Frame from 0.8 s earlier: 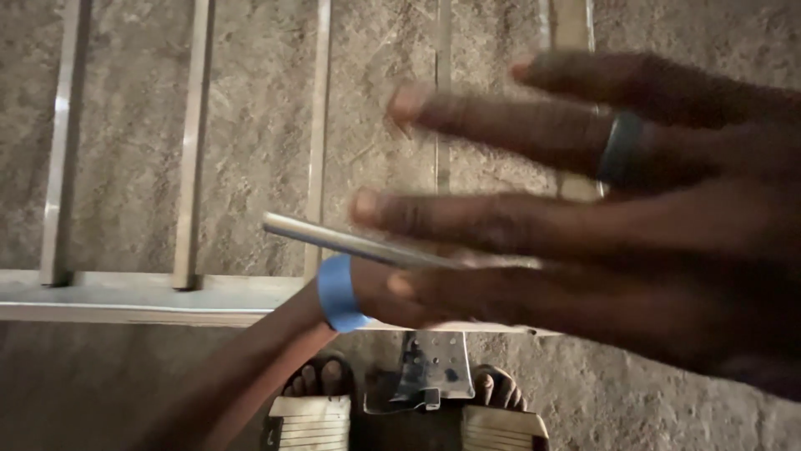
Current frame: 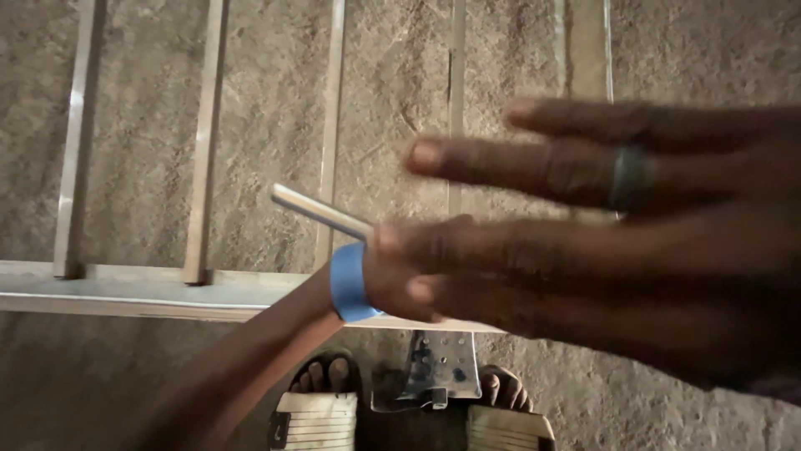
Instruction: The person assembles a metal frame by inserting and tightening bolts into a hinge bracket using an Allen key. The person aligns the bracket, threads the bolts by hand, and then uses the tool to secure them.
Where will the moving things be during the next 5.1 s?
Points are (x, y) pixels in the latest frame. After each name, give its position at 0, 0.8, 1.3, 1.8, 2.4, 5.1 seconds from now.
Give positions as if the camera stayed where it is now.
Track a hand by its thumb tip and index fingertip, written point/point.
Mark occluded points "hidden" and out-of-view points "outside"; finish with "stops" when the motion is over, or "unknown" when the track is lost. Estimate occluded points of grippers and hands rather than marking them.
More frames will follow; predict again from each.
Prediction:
steel T-handle Allen key: (363, 231) (507, 253) (510, 262) (463, 252) (484, 285) (450, 201)
left hand: (509, 296)/(518, 298) (551, 404)/(462, 184) (508, 244)/(532, 243) (408, 63)/(523, 102) (528, 212)/(522, 238) (440, 143)/(474, 230)
right hand: (514, 318)/(423, 274) (490, 239)/(556, 305) (494, 216)/(544, 317) (552, 275)/(566, 258) (513, 279)/(497, 204) unknown

